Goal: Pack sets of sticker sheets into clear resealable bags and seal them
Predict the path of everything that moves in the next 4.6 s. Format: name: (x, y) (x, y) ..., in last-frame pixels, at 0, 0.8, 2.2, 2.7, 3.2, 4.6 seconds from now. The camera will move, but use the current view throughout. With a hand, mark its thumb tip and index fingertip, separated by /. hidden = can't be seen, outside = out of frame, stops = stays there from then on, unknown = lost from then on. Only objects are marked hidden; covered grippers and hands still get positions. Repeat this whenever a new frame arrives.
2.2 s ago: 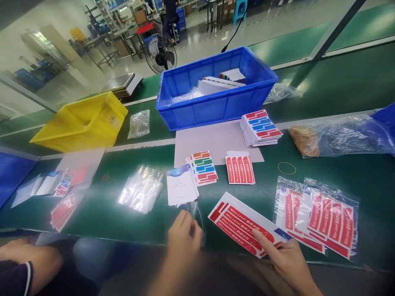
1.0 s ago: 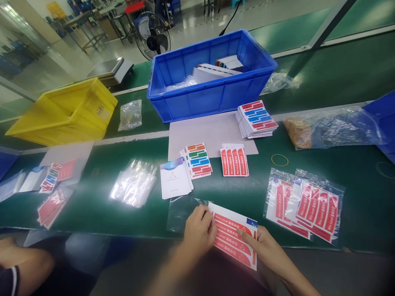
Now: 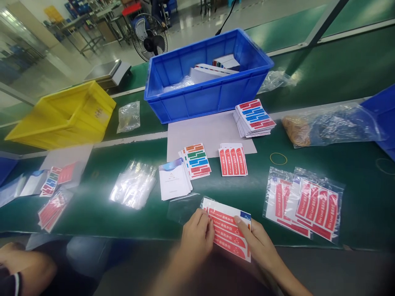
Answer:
set of sticker sheets with red top sheet: (226, 229) (202, 229) (217, 229) (218, 231) (273, 235) (294, 199)
clear resealable bag: (188, 211) (201, 225) (217, 228) (218, 231) (273, 231) (293, 197)
white card with blue header: (173, 179) (173, 179) (173, 179) (173, 179) (173, 179) (159, 198)
left hand: (210, 222)/(212, 227) (196, 229)/(197, 244) (205, 225)/(207, 228) (216, 231)/(218, 234) (210, 216)/(201, 190) (149, 205)/(149, 205)
right hand: (231, 219)/(225, 224) (213, 248)/(209, 219) (228, 223)/(222, 226) (222, 230)/(220, 235) (285, 201)/(283, 207) (198, 142)/(203, 145)

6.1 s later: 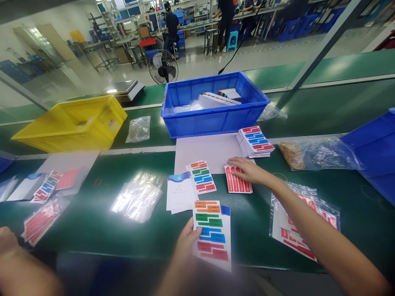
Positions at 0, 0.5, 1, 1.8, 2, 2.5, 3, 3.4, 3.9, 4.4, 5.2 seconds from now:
white card with blue header: (221, 233) (218, 232) (213, 225) (222, 244) (222, 228) (222, 222) (230, 221) (237, 228) (221, 235) (213, 230) (207, 232)
multicolour sticker sheet: (210, 230) (207, 232) (204, 224) (208, 227) (211, 223) (216, 223) (220, 223) (213, 221) (210, 232) (208, 224) (207, 232)
red sticker sheet: hidden hidden (232, 188) (224, 244) (218, 233) (218, 225) (221, 225) (223, 241) (239, 239) (211, 235) (207, 233)
red sticker sheet: (238, 180) (238, 179) (233, 186) (224, 243) (218, 233) (217, 225) (220, 226) (223, 242) (239, 238) (238, 219) (239, 184)
left hand: (203, 226)/(204, 216) (200, 225)/(201, 216) (196, 221)/(197, 213) (218, 235)/(217, 223) (214, 232)/(216, 226) (212, 229)/(220, 221) (217, 231)/(226, 222) (221, 231)/(216, 214) (210, 225)/(211, 215) (207, 229)/(208, 222) (187, 226)/(188, 219)
right hand: (231, 172)/(226, 164) (228, 171)/(223, 167) (238, 171)/(237, 173) (215, 212)/(210, 212) (231, 204)/(225, 201) (230, 218)/(229, 209) (236, 219)/(233, 217) (234, 231)/(227, 228) (238, 209)/(235, 211) (241, 194)/(237, 192) (214, 227)/(211, 230)

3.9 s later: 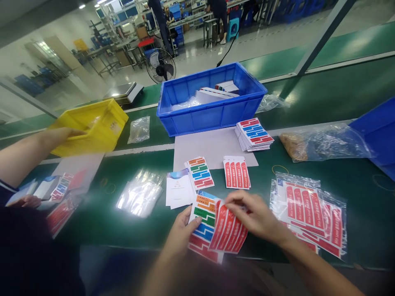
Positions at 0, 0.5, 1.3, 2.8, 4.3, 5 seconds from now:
white card with blue header: (210, 226) (204, 222) (202, 225) (211, 217) (204, 218) (238, 222)
multicolour sticker sheet: (204, 224) (202, 217) (202, 225) (213, 219) (206, 226) (238, 222)
red sticker sheet: (227, 229) (205, 228) (202, 225) (211, 222) (207, 228) (238, 223)
red sticker sheet: (230, 229) (231, 212) (236, 177) stops
clear resealable bag: hidden hidden hidden (142, 193) hidden (163, 219)
left hand: (203, 218)/(205, 209) (200, 222)/(202, 215) (182, 219)/(182, 213) (158, 198)/(156, 204) (201, 237)/(203, 243) (163, 223)/(163, 232)
right hand: (227, 202)/(224, 203) (232, 188)/(228, 186) (208, 220)/(206, 223) (220, 215)/(221, 194) (211, 223)/(213, 232) (236, 226)/(238, 209)

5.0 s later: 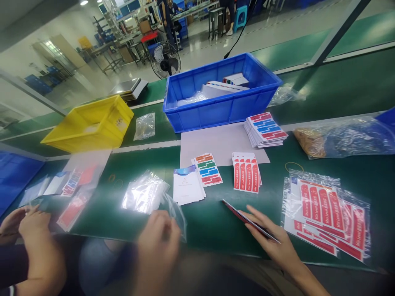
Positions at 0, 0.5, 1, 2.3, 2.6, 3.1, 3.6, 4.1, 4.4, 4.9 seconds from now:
white card with blue header: (250, 221) (270, 241) (268, 251) (263, 248) (256, 238) (238, 231) (248, 229) (258, 234) (257, 232) (260, 239)
multicolour sticker sheet: (250, 221) (264, 244) (263, 254) (259, 251) (252, 242) (233, 231) (242, 228) (253, 234) (252, 233) (254, 240)
red sticker sheet: (250, 222) (267, 245) (267, 255) (263, 251) (257, 243) (241, 232) (251, 230) (261, 234) (259, 233) (262, 239)
clear resealable bag: (173, 215) (211, 221) (214, 222) (216, 219) (221, 218) (235, 226) (249, 228) (259, 234) (257, 232) (261, 239)
left hand: (174, 220)/(174, 229) (226, 225)/(228, 232) (234, 230)/(237, 236) (236, 228)/(240, 231) (238, 231)/(240, 235) (228, 226)/(230, 237) (226, 231)/(222, 223) (235, 231)/(237, 234) (235, 236)/(238, 232) (241, 238)/(241, 236)
right hand: (249, 225)/(249, 208) (265, 243)/(258, 239) (268, 252)/(260, 238) (264, 252)/(263, 250) (256, 239)/(248, 237) (272, 287)/(250, 236) (250, 241)/(243, 233) (262, 236)/(260, 231) (270, 235)/(269, 233) (264, 240)/(262, 240)

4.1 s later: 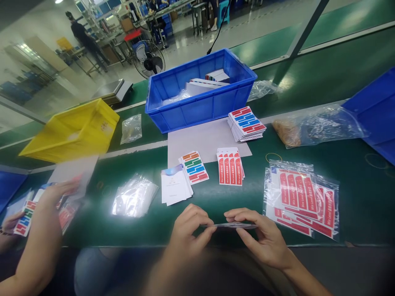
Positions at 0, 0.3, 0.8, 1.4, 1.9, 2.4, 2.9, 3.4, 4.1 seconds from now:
white card with blue header: (230, 226) (229, 224) (231, 230) (250, 238) (283, 186) stops
multicolour sticker sheet: (230, 226) (229, 225) (230, 231) (253, 240) hidden hidden hidden hidden hidden
red sticker sheet: (230, 226) (229, 225) (231, 230) (255, 239) (286, 186) stops
clear resealable bag: (230, 226) (229, 224) (231, 230) (249, 235) (284, 182) stops
white card with blue header: (175, 183) (175, 183) (175, 183) (175, 183) (174, 185) (160, 190) (154, 205) (162, 205) (196, 217)
multicolour sticker sheet: (195, 167) (195, 167) (195, 167) (195, 167) (195, 167) (194, 168) (194, 167) (190, 173) (205, 219)
left hand: (213, 225)/(214, 227) (214, 230)/(215, 226) (219, 231)/(218, 229) (204, 211)/(197, 199) (169, 193)/(163, 198) (154, 199)/(152, 208) (147, 204)/(148, 195) (155, 204)/(158, 195) (195, 212)/(197, 202)
right hand: (239, 227)/(235, 222) (247, 224)/(243, 223) (240, 230)/(237, 231) (260, 209)/(260, 215) (268, 164)/(269, 156) (197, 158)/(197, 154) (196, 157)/(196, 153) (197, 156)/(200, 161) (232, 161)/(232, 157)

